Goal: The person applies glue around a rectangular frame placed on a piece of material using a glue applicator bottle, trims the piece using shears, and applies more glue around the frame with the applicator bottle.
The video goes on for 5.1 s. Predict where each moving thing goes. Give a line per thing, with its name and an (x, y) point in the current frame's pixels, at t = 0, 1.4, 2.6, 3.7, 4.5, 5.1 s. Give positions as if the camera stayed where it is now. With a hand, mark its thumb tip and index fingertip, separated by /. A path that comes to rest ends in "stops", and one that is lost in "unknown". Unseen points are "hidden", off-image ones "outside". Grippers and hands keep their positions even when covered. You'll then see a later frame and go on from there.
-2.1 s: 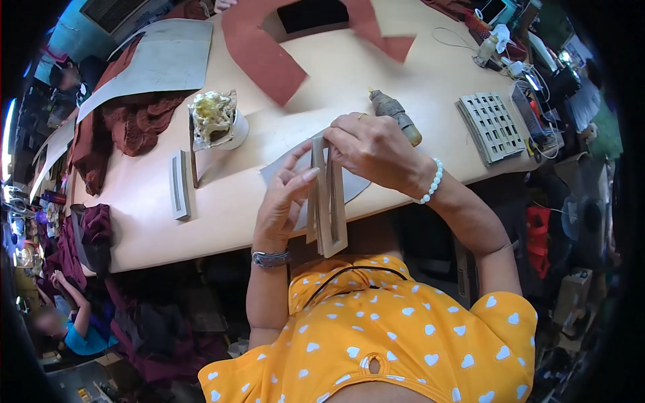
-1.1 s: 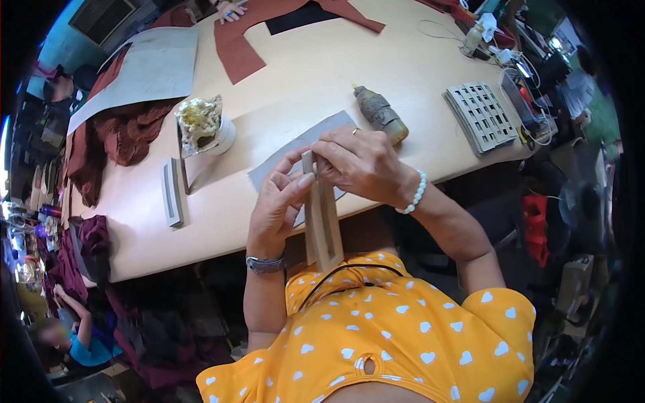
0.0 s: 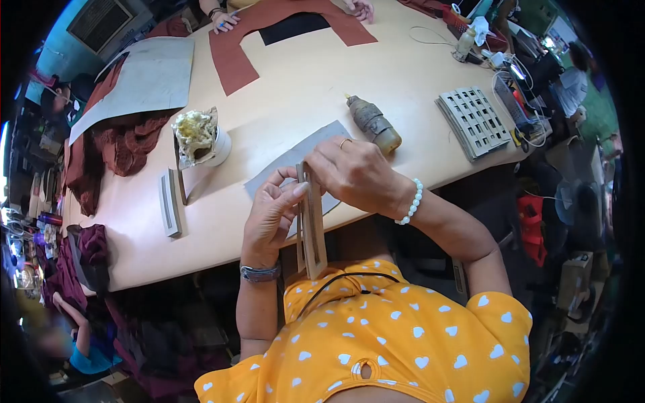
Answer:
gray slotted rectangular frame: (312, 220) (306, 199) (305, 157) (293, 176) stops
gray slotted rectangular frame: (303, 219) (295, 189) (283, 166) (271, 183) (264, 181) (296, 155)
left hand: (301, 186)/(298, 172) (292, 177)/(292, 162) (300, 175)/(291, 155) (279, 197)/(253, 170) (267, 193)/(243, 166) (290, 175)/(264, 141)
right hand: (318, 171)/(319, 163) (304, 150)/(304, 138) (317, 134)/(317, 125) (301, 151)/(296, 135) (269, 155)/(265, 140) (323, 119)/(318, 102)

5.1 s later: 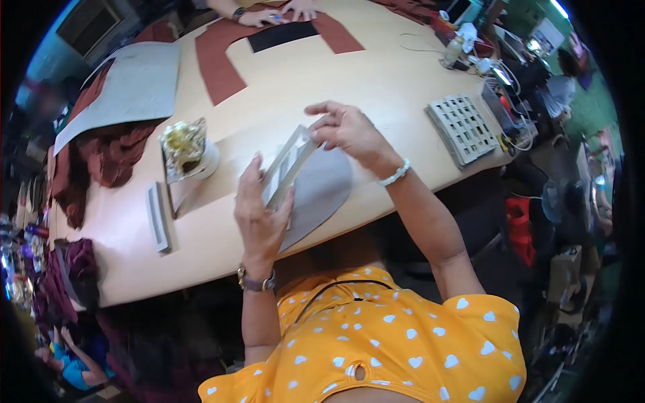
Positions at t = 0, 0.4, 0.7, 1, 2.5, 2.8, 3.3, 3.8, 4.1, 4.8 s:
gray slotted rectangular frame: (284, 191) (284, 191) (284, 191) (284, 191) (279, 185) (277, 184) (278, 192) (277, 209) (285, 213) (296, 221)
gray slotted rectangular frame: (287, 167) (452, 91) (452, 105) (447, 101) stops
large dark metal shears: hidden hidden hidden hidden (514, 150) (516, 165) (436, 212) (300, 251) (306, 250) (312, 246)
left hand: (283, 189)/(257, 156) (272, 200)/(247, 176) (283, 196)/(262, 173) (319, 178)/(320, 150) (289, 190)/(266, 171) (298, 191)/(275, 168) (256, 188)/(267, 166) (225, 196)/(251, 176) (230, 198)/(256, 176) (258, 195)/(278, 181)
right hand: (317, 132)/(310, 113) (479, 80)/(476, 76) (477, 90)/(477, 86) (420, 96)/(423, 76) (515, 155)/(514, 156) (524, 179)/(517, 166) (414, 258)/(419, 251) (350, 277)/(335, 287) (355, 268)/(338, 288) (364, 263)/(342, 287)

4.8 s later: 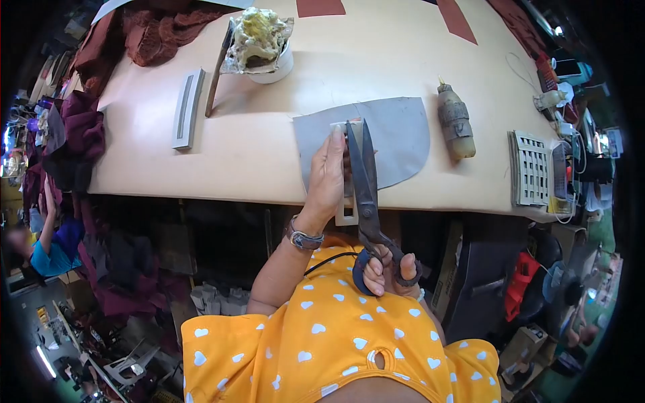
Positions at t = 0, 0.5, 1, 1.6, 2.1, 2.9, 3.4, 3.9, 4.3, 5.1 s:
large dark metal shears: (367, 212) (366, 208) (363, 201) (356, 200) (366, 200) (377, 199) (396, 193) (441, 195) (541, 242) (545, 249)
left hand: (335, 129)/(359, 123) (327, 127)/(353, 126) (319, 123)/(348, 122) (327, 119)/(349, 124) (330, 119)/(350, 124) (326, 118)/(344, 116) (317, 118)/(346, 113) (324, 121)/(342, 117) (328, 121)/(343, 126) (330, 122)/(346, 124)
right hand: (415, 257)/(377, 269) (417, 229)/(384, 259) (405, 224)/(383, 253) (360, 241)/(367, 249) (398, 234)/(389, 252) (370, 250)/(385, 251) (388, 240)/(406, 245) (426, 232)/(429, 234) (532, 244)/(526, 246) (544, 254)/(537, 253)

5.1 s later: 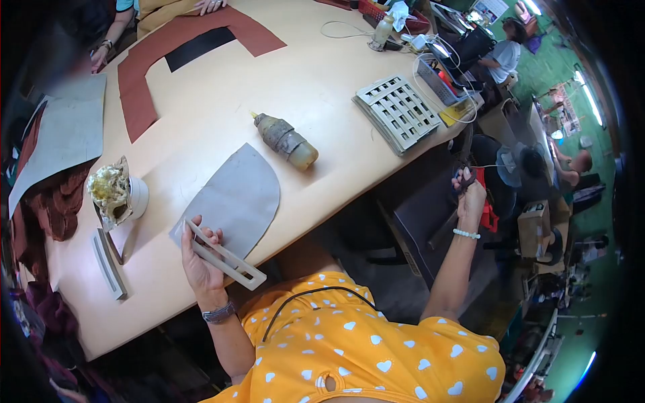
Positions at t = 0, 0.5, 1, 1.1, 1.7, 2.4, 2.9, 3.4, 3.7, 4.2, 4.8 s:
large dark metal shears: (465, 161) (462, 151) (473, 133) (473, 131) (480, 126) (463, 119) (459, 123) (458, 122) (455, 113) (455, 113) hidden
black smartphone: (446, 69) (446, 69) (446, 69) (446, 69) (446, 69) (446, 69) (446, 69) (446, 69) (446, 69) (439, 52) (438, 49)
left hand: (182, 226)/(197, 216) (182, 228)/(195, 216) (183, 228)/(194, 216) (182, 229)/(194, 216) (183, 231)/(193, 216) (184, 231)/(193, 216) (183, 232)/(194, 218) (183, 232)/(194, 218) (182, 234)/(193, 220) (180, 236)/(192, 222) (171, 237)/(193, 214)
right hand: (467, 166)/(460, 171) (458, 158)/(463, 161) (472, 136)/(476, 139) (472, 133)/(476, 135) (486, 122)/(483, 122) (469, 117)/(466, 112) (460, 127)/(462, 120) (464, 124)/(463, 122) (461, 88)/(468, 87) (446, 70)/(463, 66) (439, 62)/(455, 54)

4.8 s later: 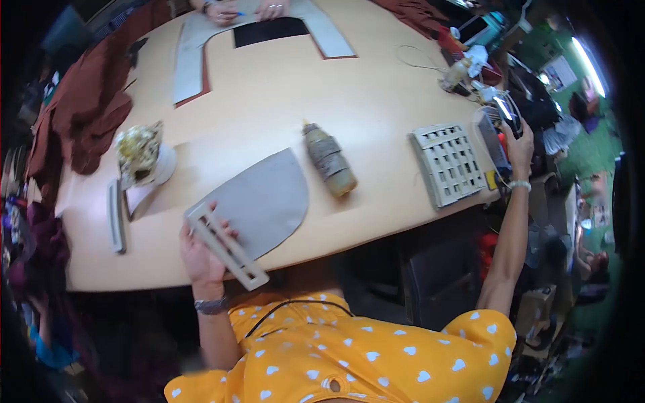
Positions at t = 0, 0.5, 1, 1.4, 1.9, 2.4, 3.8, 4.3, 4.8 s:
gray slotted rectangular frame: (227, 247) (227, 245) (191, 264) (217, 260) (220, 263) (231, 257) (235, 221) stops
tape-wrapped glue applicator bottle: (329, 159) (329, 159) (329, 159) (329, 159) (329, 159) (329, 159) (330, 156) (333, 175) (325, 175)
black smartphone: (509, 115) (481, 138) (481, 138) hidden hidden hidden hidden hidden hidden
left hand: (186, 219)/(214, 203) (196, 208)/(228, 197) (174, 243)/(186, 219) (238, 268)/(210, 230) (239, 276)/(202, 236) (207, 272)/(202, 255) (230, 257)/(199, 229) (225, 259)/(191, 235) (224, 259)/(194, 235)
right hand: (504, 125)/(521, 121) (233, 233)/(228, 214) (245, 213)/(236, 215) (230, 238)/(220, 249) (232, 243)/(213, 250) (263, 236)/(257, 231) (322, 176)/(349, 150) (345, 189)/(362, 166) (328, 187)/(350, 168)

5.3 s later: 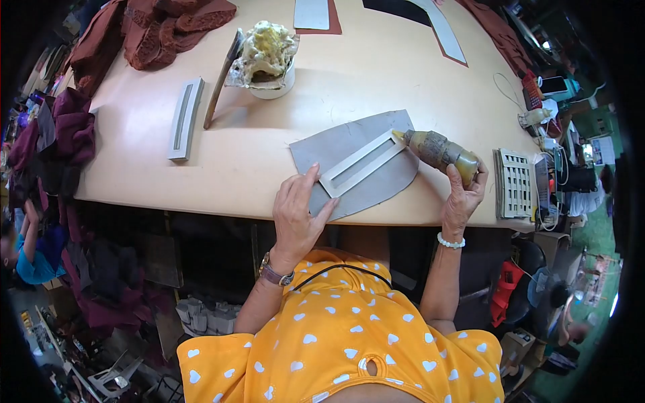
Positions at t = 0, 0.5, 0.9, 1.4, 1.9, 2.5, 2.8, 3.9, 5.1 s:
tape-wrapped glue applicator bottle: (440, 154) (428, 163) (388, 190) (445, 175) (449, 175) (398, 211) (406, 207) (443, 131) (443, 131)
left hand: (329, 200)/(316, 165) (331, 200)/(317, 163) (330, 200)/(314, 164) (332, 200)/(305, 165) (330, 201)/(305, 158) (321, 192)/(306, 160) stops
right hand: (449, 167)/(471, 154) (434, 177)/(459, 160) (394, 209)/(423, 182) (456, 191)/(469, 179) (455, 186)/(472, 177) (400, 226)/(424, 203) (422, 211)/(427, 192) (402, 147)/(404, 144) (415, 135)/(410, 132)

